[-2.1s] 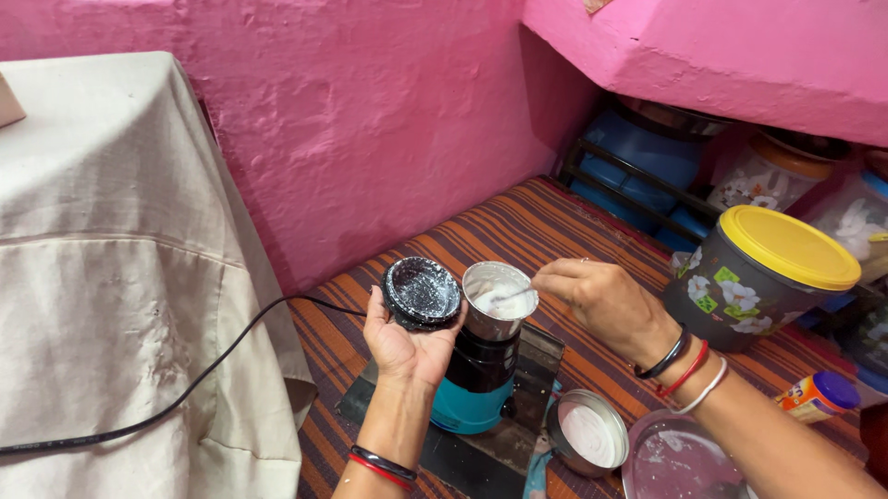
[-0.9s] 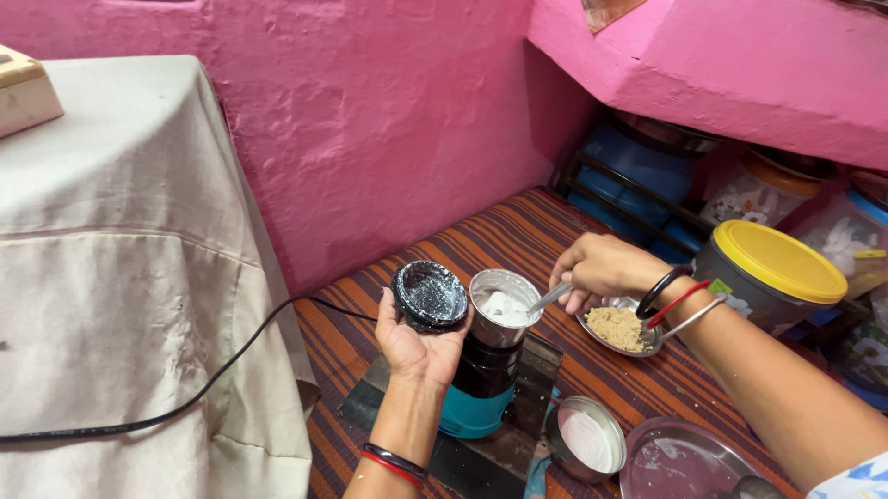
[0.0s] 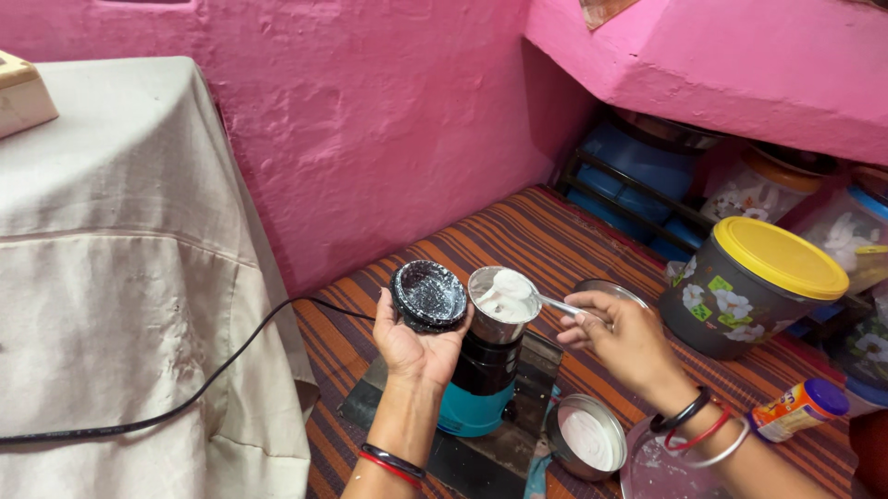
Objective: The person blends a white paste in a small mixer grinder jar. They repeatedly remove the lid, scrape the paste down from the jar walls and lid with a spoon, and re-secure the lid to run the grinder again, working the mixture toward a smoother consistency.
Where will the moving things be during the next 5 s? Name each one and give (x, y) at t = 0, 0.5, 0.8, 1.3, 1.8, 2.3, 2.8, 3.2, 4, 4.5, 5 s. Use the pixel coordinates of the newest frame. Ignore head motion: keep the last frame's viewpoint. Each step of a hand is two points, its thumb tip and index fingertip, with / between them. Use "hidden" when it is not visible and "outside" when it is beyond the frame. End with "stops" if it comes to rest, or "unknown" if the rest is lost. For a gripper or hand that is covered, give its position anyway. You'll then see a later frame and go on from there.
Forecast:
steel spoon: (544, 299) (534, 292) (531, 306) (517, 293) (514, 287) (514, 293) (513, 300) (539, 291) (532, 282) stops
right hand: (579, 313)/(566, 301) (569, 300)/(551, 279) (588, 303)/(556, 294) (537, 303)/(525, 291) (540, 294)/(524, 283) (539, 294)/(534, 290) (531, 298)/(526, 297) (551, 257)/(550, 273) (561, 271)/(551, 263) (553, 275)/(545, 268) (563, 270)/(547, 263)

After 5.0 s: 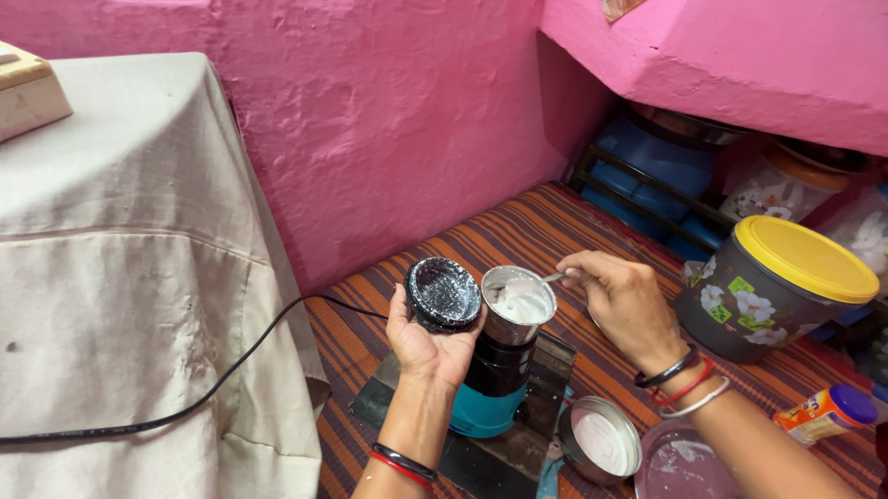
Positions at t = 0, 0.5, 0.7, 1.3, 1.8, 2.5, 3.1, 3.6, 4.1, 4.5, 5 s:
round black grinder lid: (443, 294) (444, 296) (444, 295) (444, 294) (445, 294) (444, 296) (444, 294) (442, 294) (444, 290) (452, 283) (461, 282)
steel spoon: (544, 280) (543, 307) (552, 292) (548, 303) (556, 291) (556, 298) (546, 297) (558, 325) (568, 286) (504, 290) (493, 307)
left hand: (398, 286)/(434, 267) (398, 287)/(433, 266) (399, 286)/(433, 267) (398, 285)/(433, 266) (399, 287)/(433, 269) (400, 287)/(435, 267) (399, 286)/(436, 266) (398, 286)/(433, 266) (397, 281)/(431, 261) (404, 279)/(442, 258) (419, 272)/(453, 254)
right hand: (580, 270)/(563, 262) (575, 291)/(553, 289) (583, 279)/(562, 271) (577, 280)/(563, 284) (606, 296)/(591, 292) (586, 298)/(575, 290) (563, 299)/(549, 286) (591, 325)/(579, 312) (620, 301)/(606, 295) (566, 305)/(542, 297) (565, 323)/(533, 305)

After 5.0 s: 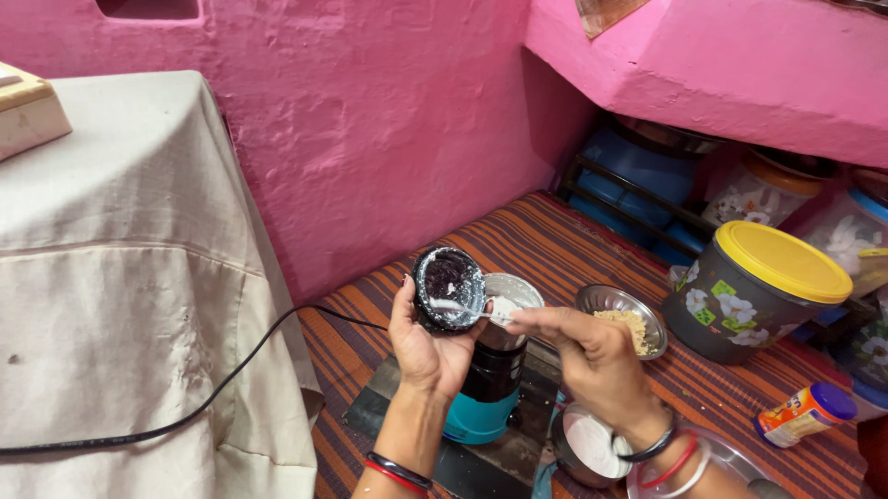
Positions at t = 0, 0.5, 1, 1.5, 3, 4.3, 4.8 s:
round black grinder lid: (448, 290) (468, 295) (466, 295) (468, 292) (482, 288) (446, 284) (468, 290)
steel spoon: (479, 313) (490, 291) (499, 312) (516, 311) (523, 294) (547, 314) (519, 287)
left hand: (407, 280)/(440, 263) (420, 280)/(468, 266) (420, 278)/(470, 265) (424, 274)/(468, 263) (459, 284)/(477, 251) (405, 277)/(438, 261) (424, 277)/(466, 264)
right hand: (548, 328)/(518, 310) (563, 307)/(531, 293) (573, 319)/(532, 313) (590, 305)/(553, 299) (585, 299)/(557, 287) (593, 327)/(581, 317) (575, 308)/(562, 293)

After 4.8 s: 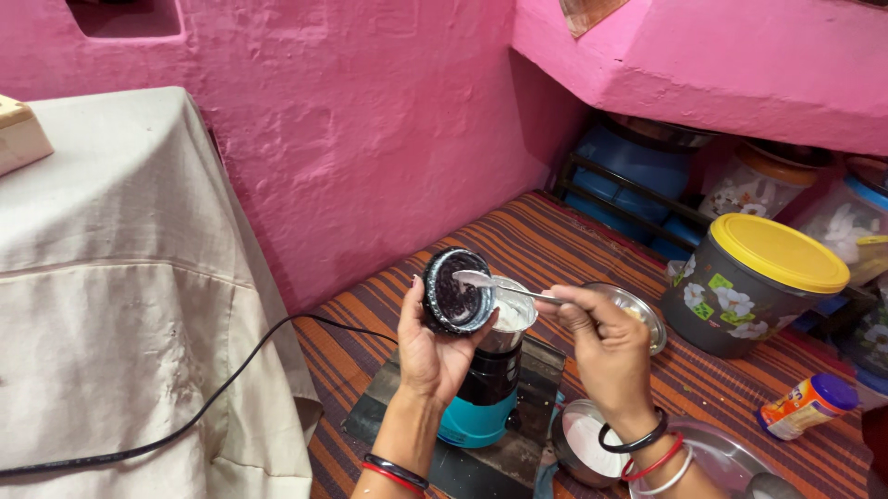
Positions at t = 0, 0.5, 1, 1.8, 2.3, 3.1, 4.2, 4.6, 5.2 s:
round black grinder lid: (458, 291) (466, 293) (479, 297) (476, 282) (433, 286) (437, 288) (512, 296) (505, 290) (494, 299)
steel spoon: (508, 287) (512, 298) (521, 298) (516, 315) (543, 319) (613, 351) (596, 443) stops
left hand: (413, 279)/(456, 265) (420, 279)/(467, 267) (434, 280)/(481, 271) (462, 286)/(468, 255) (401, 282)/(426, 265) (406, 281)/(429, 266) (532, 323)/(506, 250) (502, 294)/(483, 264) (501, 294)/(488, 267)
right hand: (563, 305)/(551, 291) (572, 312)/(556, 305) (591, 300)/(573, 296) (565, 322)/(547, 319) (578, 329)/(568, 319) (658, 380)/(647, 370) (581, 298)/(582, 291) (507, 250)/(506, 268) (497, 260)/(501, 283)

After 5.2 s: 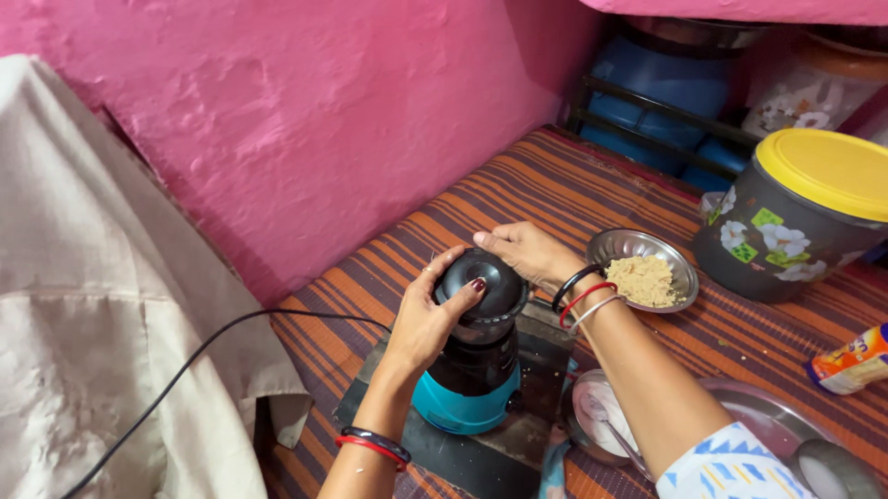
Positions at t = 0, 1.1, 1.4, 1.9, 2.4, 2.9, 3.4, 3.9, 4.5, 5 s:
left hand: (480, 286)/(466, 251) (512, 332)/(490, 273) (512, 332)/(491, 271) (511, 335)/(490, 275) (510, 336)/(489, 275) (512, 334)/(492, 276) (509, 334)/(488, 276) (486, 345)/(479, 267) (472, 323)/(472, 269) (470, 312)/(466, 268)
right hand: (484, 236)/(493, 263) (529, 403)/(523, 405) (526, 403)/(519, 405) (531, 402)/(532, 400) (521, 408)/(530, 412) (527, 415)/(522, 410) (532, 407)/(528, 402) (497, 331)/(524, 273) (473, 330)/(484, 270) (474, 321)/(479, 275)

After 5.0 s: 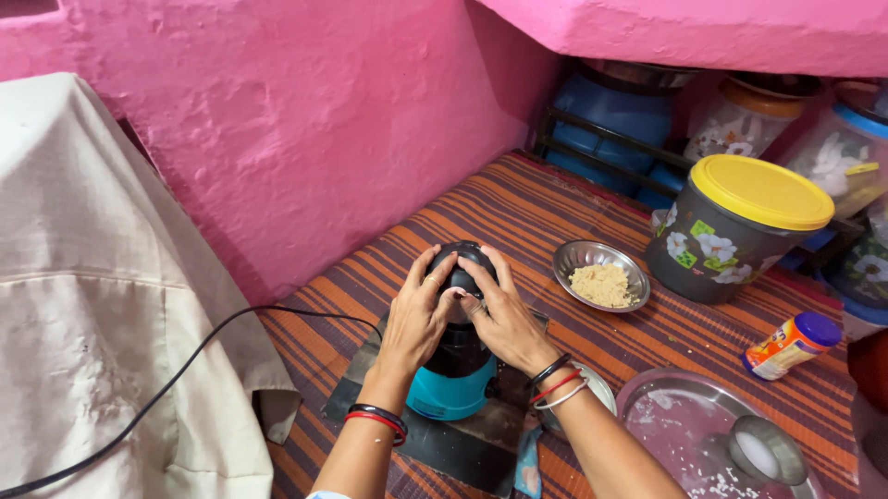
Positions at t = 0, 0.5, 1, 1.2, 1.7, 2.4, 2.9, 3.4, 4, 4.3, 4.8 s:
round black grinder lid: (459, 273) (464, 270) (470, 277) (471, 271) (471, 271) (472, 276) (450, 242) (398, 245) (450, 262) (437, 255) (432, 256)
steel spoon: hidden hidden hidden hidden (585, 402) (617, 405) (615, 389) (548, 299) (444, 266) (440, 289) (451, 269)
left hand: (455, 287)/(451, 251) (461, 280)/(456, 251) (464, 294)/(464, 256) (468, 292)/(457, 241) (476, 296)/(464, 245) (467, 306)/(473, 268) (423, 264)/(424, 242) (360, 269)/(374, 273) (406, 278)/(413, 258) (392, 273)/(399, 253) (391, 275)/(394, 249)
right hand: (459, 293)/(462, 257) (462, 289)/(467, 256) (470, 303)/(475, 259) (543, 306)/(540, 281) (582, 413)/(588, 403) (632, 415)/(624, 420) (639, 403)/(625, 396) (586, 313)/(562, 309) (480, 269)/(478, 258) (516, 274)/(490, 270) (522, 268)/(495, 257)

